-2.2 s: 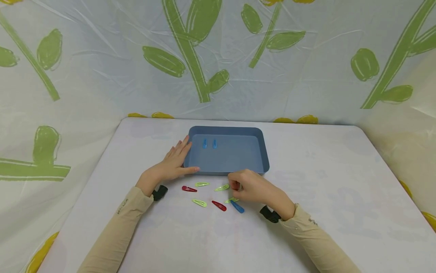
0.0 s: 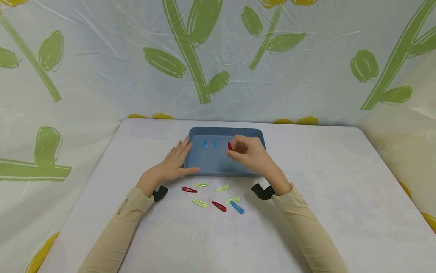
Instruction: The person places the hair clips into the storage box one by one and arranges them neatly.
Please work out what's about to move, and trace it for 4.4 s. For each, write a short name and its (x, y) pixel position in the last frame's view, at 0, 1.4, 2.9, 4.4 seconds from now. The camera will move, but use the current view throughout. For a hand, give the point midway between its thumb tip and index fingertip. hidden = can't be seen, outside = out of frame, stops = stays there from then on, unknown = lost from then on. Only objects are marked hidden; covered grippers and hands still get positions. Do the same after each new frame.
red hair clip: (231, 148) (232, 138) stops
right hand: (230, 154) (230, 142) (230, 144) (231, 141)

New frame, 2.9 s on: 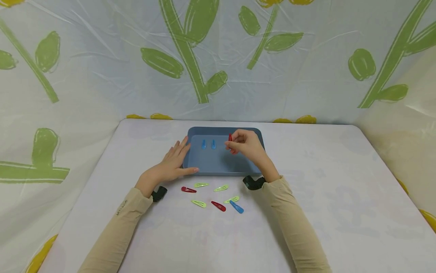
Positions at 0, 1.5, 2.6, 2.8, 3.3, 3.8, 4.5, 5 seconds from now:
red hair clip: (231, 140) (229, 140) (226, 140) (226, 143) stops

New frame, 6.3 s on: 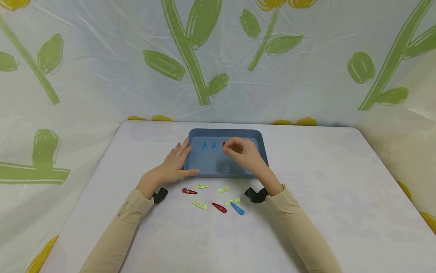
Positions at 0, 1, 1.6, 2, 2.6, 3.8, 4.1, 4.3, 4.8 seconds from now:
red hair clip: (219, 208) (219, 208) (219, 208) (217, 208) (216, 204) (220, 179) (220, 173) (220, 168) (229, 152)
right hand: (224, 151) (218, 202) (217, 208) (215, 209) (215, 204) (219, 180) (220, 175) (221, 171) (229, 152)

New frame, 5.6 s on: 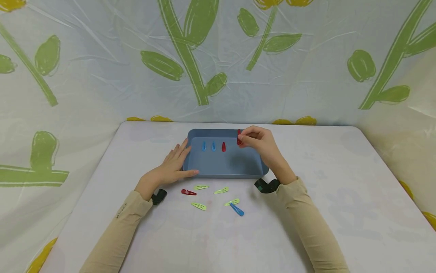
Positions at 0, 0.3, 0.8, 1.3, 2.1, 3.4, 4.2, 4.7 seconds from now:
red hair clip: (239, 137) (242, 137) (244, 137) (245, 141) (243, 143) (239, 141) (235, 146) (234, 147)
right hand: (241, 137) (243, 136) (246, 137) (247, 139) (246, 142) (241, 140) (238, 145) (237, 147)

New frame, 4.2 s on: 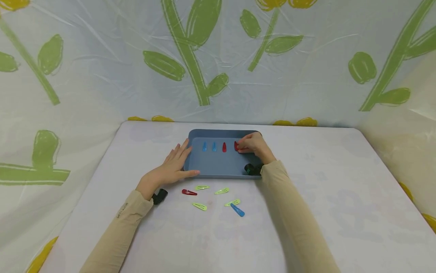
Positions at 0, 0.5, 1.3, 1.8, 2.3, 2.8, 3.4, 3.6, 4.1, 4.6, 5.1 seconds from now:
blue hair clip: (238, 210) (238, 210) (238, 210) (238, 210) (238, 210) (238, 210) (238, 210) (238, 210) (233, 210) (232, 206) (231, 203)
right hand: (239, 146) (238, 147) (238, 148) (241, 147) (234, 148) (223, 165) (236, 201) (240, 209) (236, 210) stops

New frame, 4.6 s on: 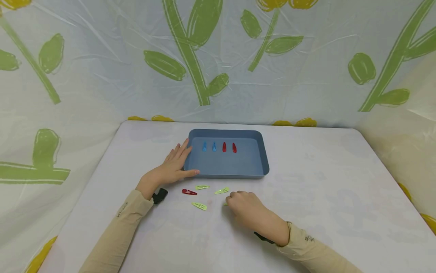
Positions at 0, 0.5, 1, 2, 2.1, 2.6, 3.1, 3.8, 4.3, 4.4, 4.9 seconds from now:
blue hair clip: (233, 206) (232, 203) (231, 199) (231, 168) (232, 164) (238, 145) (245, 128) (245, 136) (246, 141) (246, 142) (245, 146)
right hand: (236, 211) (235, 210) (238, 200) (236, 170) (235, 167) (239, 146) (245, 129) (247, 134) (248, 139) stops

